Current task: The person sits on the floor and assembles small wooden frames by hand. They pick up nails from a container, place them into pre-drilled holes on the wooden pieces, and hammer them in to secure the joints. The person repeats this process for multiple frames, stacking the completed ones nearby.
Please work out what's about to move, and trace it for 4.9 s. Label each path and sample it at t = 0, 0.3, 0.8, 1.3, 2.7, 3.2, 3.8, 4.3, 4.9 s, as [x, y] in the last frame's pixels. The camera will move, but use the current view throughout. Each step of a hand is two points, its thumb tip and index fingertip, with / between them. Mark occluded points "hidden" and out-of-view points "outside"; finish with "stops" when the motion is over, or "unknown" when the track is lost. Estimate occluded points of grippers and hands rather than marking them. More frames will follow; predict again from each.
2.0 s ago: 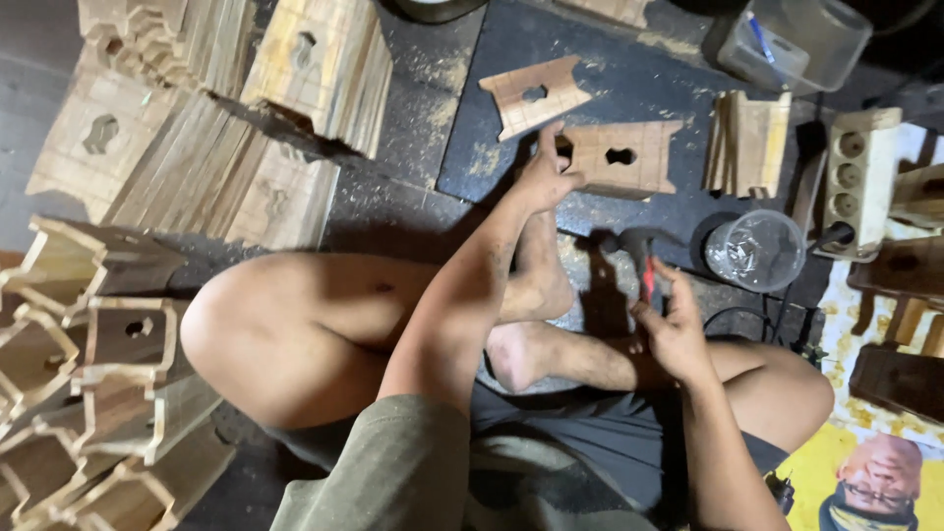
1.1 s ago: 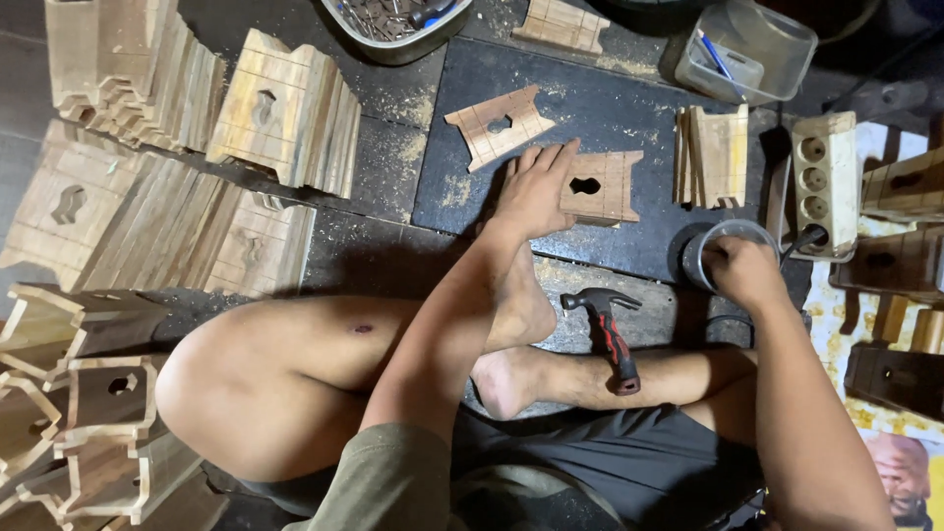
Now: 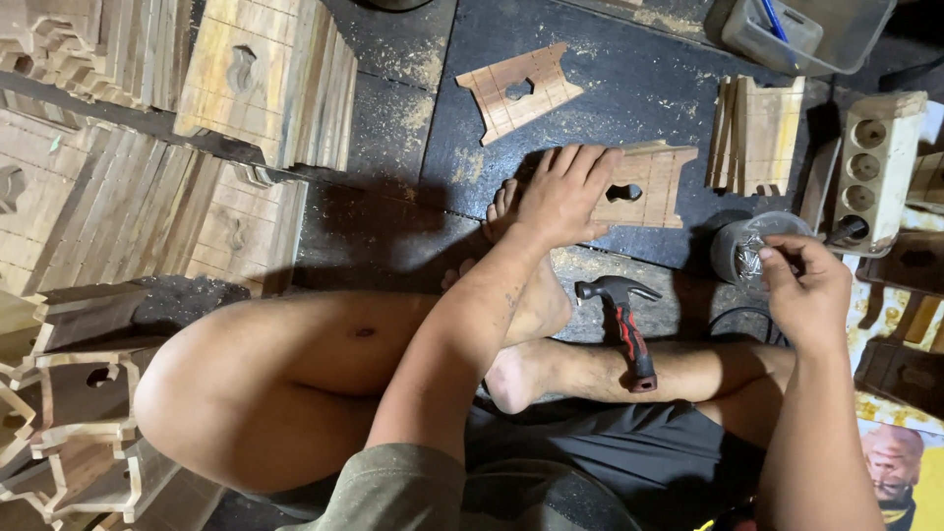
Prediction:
claw hammer with red and black handle: [627, 322] [627, 322] [627, 322] [627, 322] [691, 253] [699, 255] [652, 234] [643, 245] hidden
partly assembled wooden frame: [627, 189] [627, 176] [626, 173] [627, 176] [629, 174] [629, 173] [629, 175] [627, 180] [733, 249]
small steel nail: [763, 243] [670, 213] [631, 189] hidden hidden hidden hidden hidden hidden
left hand: [605, 233]/[617, 152] [611, 221]/[613, 134] [606, 218]/[615, 140] [607, 219]/[614, 142] [590, 208]/[618, 128] [608, 205]/[617, 138] [600, 201]/[617, 141] [605, 210]/[608, 150] [678, 336]/[702, 201]
right hand: [767, 250]/[767, 244] [678, 233]/[679, 213] [637, 212]/[639, 183] [630, 228]/[651, 204] [664, 287]/[679, 285] [657, 285]/[685, 271] [640, 280]/[658, 236] [634, 290]/[655, 241] [669, 344]/[823, 238]

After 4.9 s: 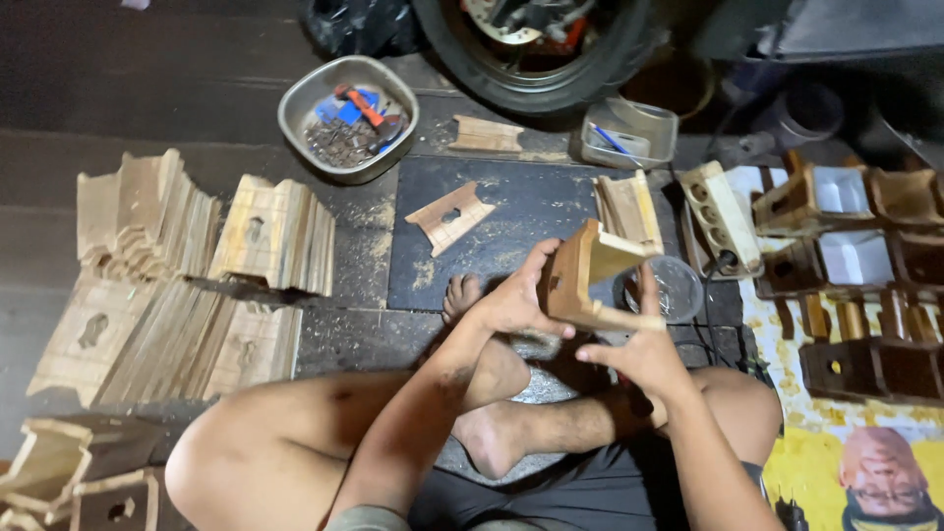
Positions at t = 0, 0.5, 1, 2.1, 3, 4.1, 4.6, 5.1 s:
partly assembled wooden frame: [597, 276] [547, 293] [525, 274] [532, 275] [533, 276] [535, 271] [532, 265] [530, 263]
wooden side panel with cutout: [450, 215] [461, 213] [461, 217] [529, 258] [529, 261] [532, 258] stops
small steel nail: hidden hidden hidden hidden [659, 280] [560, 282] [599, 277] [589, 279]
left hand: [579, 344]/[567, 250] [474, 251]/[451, 187] [464, 248]/[440, 200] [525, 294]/[551, 240] [540, 296]/[551, 243] [538, 293]/[557, 242] [539, 286]/[556, 235] [539, 285]/[554, 235]
right hand: [582, 356]/[655, 257] [563, 326]/[582, 261] [536, 314]/[537, 246] [648, 301]/[649, 299] [664, 285]/[664, 283] [562, 286]/[567, 279] [598, 284]/[603, 273] [590, 288]/[592, 273]

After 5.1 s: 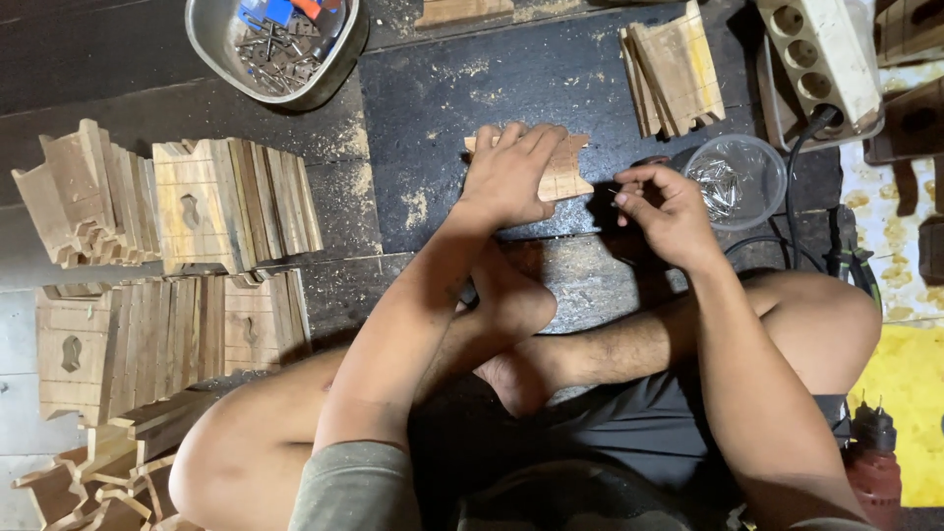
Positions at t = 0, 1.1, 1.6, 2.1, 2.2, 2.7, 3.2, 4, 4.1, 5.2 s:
claw hammer with red and black handle: [643, 236] [643, 236] [643, 236] [643, 236] [643, 236] [643, 236] [648, 244] [633, 220] [611, 222] [599, 217]
small steel nail: [614, 189] [597, 186] [573, 188] [571, 183] [571, 184] [567, 190] hidden hidden hidden hidden
left hand: [549, 206]/[561, 134] [550, 204]/[562, 131] [550, 208]/[560, 134] [556, 203]/[558, 134] [555, 203]/[558, 134] [554, 200]/[560, 136] [559, 208]/[560, 124] [584, 209]/[562, 129] [563, 205]/[564, 129] [564, 204]/[561, 131]
right hand: [616, 200]/[617, 179] [604, 187]/[611, 177] [580, 189]/[581, 187] [577, 184]/[582, 184] [578, 185]/[582, 187] [577, 191]/[579, 196] [695, 250]/[630, 219] [619, 255]/[639, 205] [606, 256]/[612, 210] [604, 258]/[602, 212]

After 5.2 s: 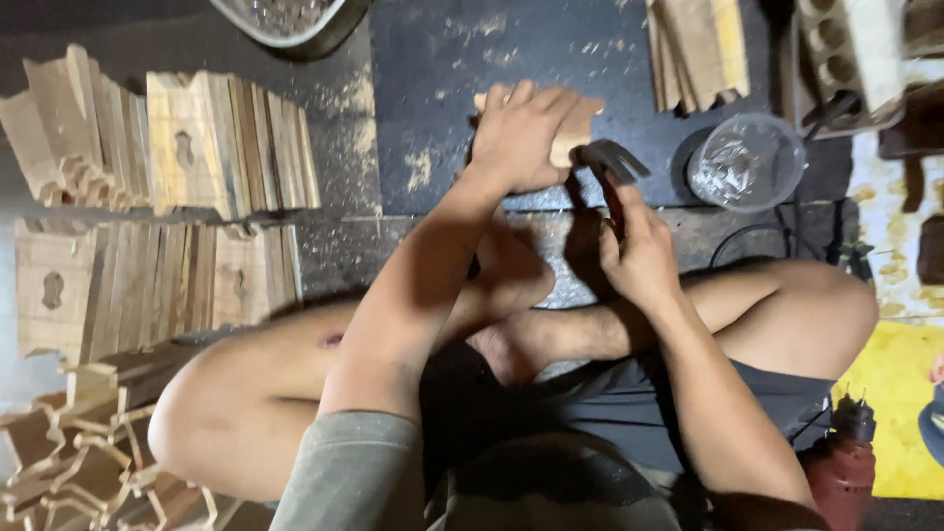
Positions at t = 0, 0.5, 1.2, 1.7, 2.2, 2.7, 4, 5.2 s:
claw hammer with red and black handle: [609, 183] [618, 178] [630, 217] [611, 236] stops
partly assembled wooden frame: [543, 145] [547, 139] [526, 97] [567, 112] [565, 113] [574, 119] stops
wooden side panel with cutout: [540, 130] [544, 125] [529, 87] [565, 104] [564, 107] [572, 113] stops
left hand: [572, 171]/[576, 94] [578, 172]/[580, 91] [568, 144]/[547, 47] [518, 168]/[527, 89] [520, 167]/[516, 127] [517, 173]/[525, 146] [510, 163]/[527, 73] [532, 158]/[529, 90]
right hand: [610, 228]/[613, 180] [625, 231]/[623, 177] [619, 244]/[633, 213] [622, 139]/[629, 118] [624, 138]/[633, 126] [609, 155]/[627, 127] [752, 174]/[746, 162] [586, 137]/[587, 134]

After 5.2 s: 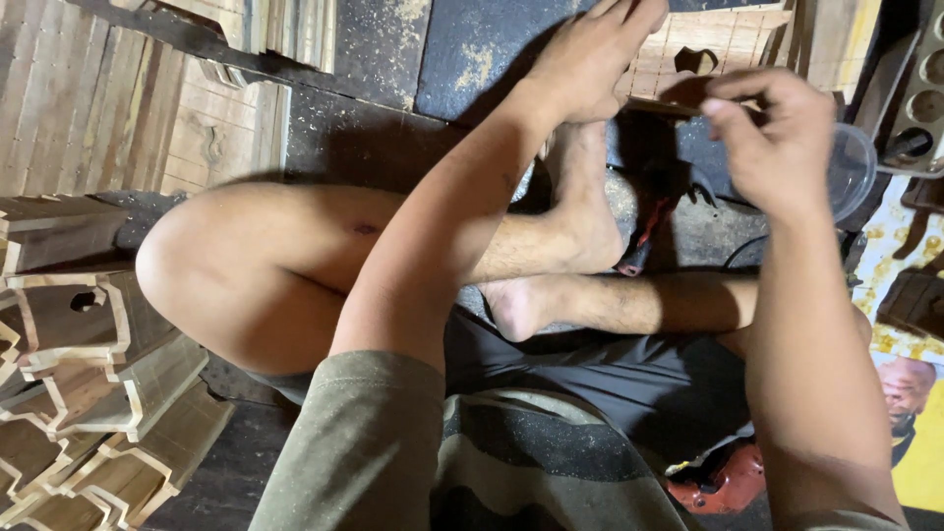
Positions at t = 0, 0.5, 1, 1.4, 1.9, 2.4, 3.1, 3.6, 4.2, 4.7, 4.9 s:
claw hammer with red and black handle: [653, 214] [653, 214] [653, 214] [653, 214] [653, 214] [653, 214] [681, 226] [704, 156] [716, 131] [742, 131] [703, 124]
small steel nail: [699, 102] [654, 89] [670, 97] [658, 89] [646, 90] hidden hidden hidden hidden hidden hidden
left hand: [619, 100]/[661, 14] [610, 89]/[648, 18] [606, 100]/[646, 25] [610, 93]/[639, 36] [615, 87]/[633, 37] [597, 91]/[636, 39] [606, 97]/[643, 37] [604, 92]/[639, 35] [617, 75]/[639, 29] [605, 84]/[642, 23] [603, 97]/[635, 41]
right hand: [711, 97]/[714, 94] [666, 84]/[681, 82] [695, 77]/[726, 49] [671, 87]/[670, 61] [671, 88]/[676, 47] [660, 85]/[652, 57] [649, 250]/[669, 233] [687, 205]/[716, 135] [680, 180]/[722, 124] [697, 184]/[765, 124] [678, 176]/[712, 108]

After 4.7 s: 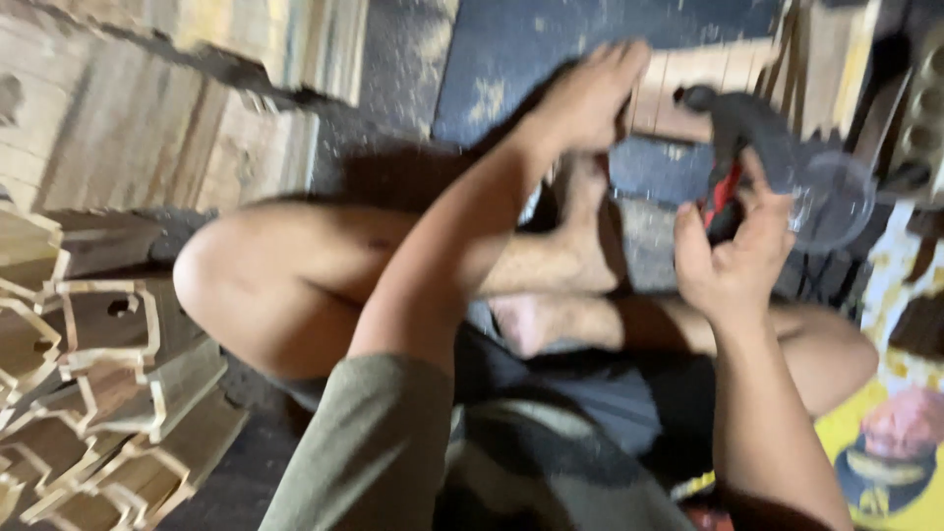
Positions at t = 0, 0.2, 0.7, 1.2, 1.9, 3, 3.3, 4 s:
claw hammer with red and black handle: [730, 162] [696, 155] [691, 152] [683, 159] [680, 248] [690, 268] [683, 262] [675, 259]
partly assembled wooden frame: [693, 94] [688, 99] [691, 94] [695, 90] [668, 102] [682, 89] [675, 85] [664, 83]
left hand: [608, 119]/[640, 66] [605, 131]/[634, 81] [609, 121]/[637, 70] [616, 121]/[634, 76] [616, 66]/[677, 26] [678, 48]/[677, 2] [672, 20]/[673, 5] [671, 4]/outside
right hand: [691, 210]/[752, 155] [674, 202]/[703, 142] [673, 202]/[695, 139] [651, 197]/[686, 142] [664, 281]/[698, 235] [651, 274]/[693, 236] [645, 277]/[685, 237] [653, 268]/[684, 240]

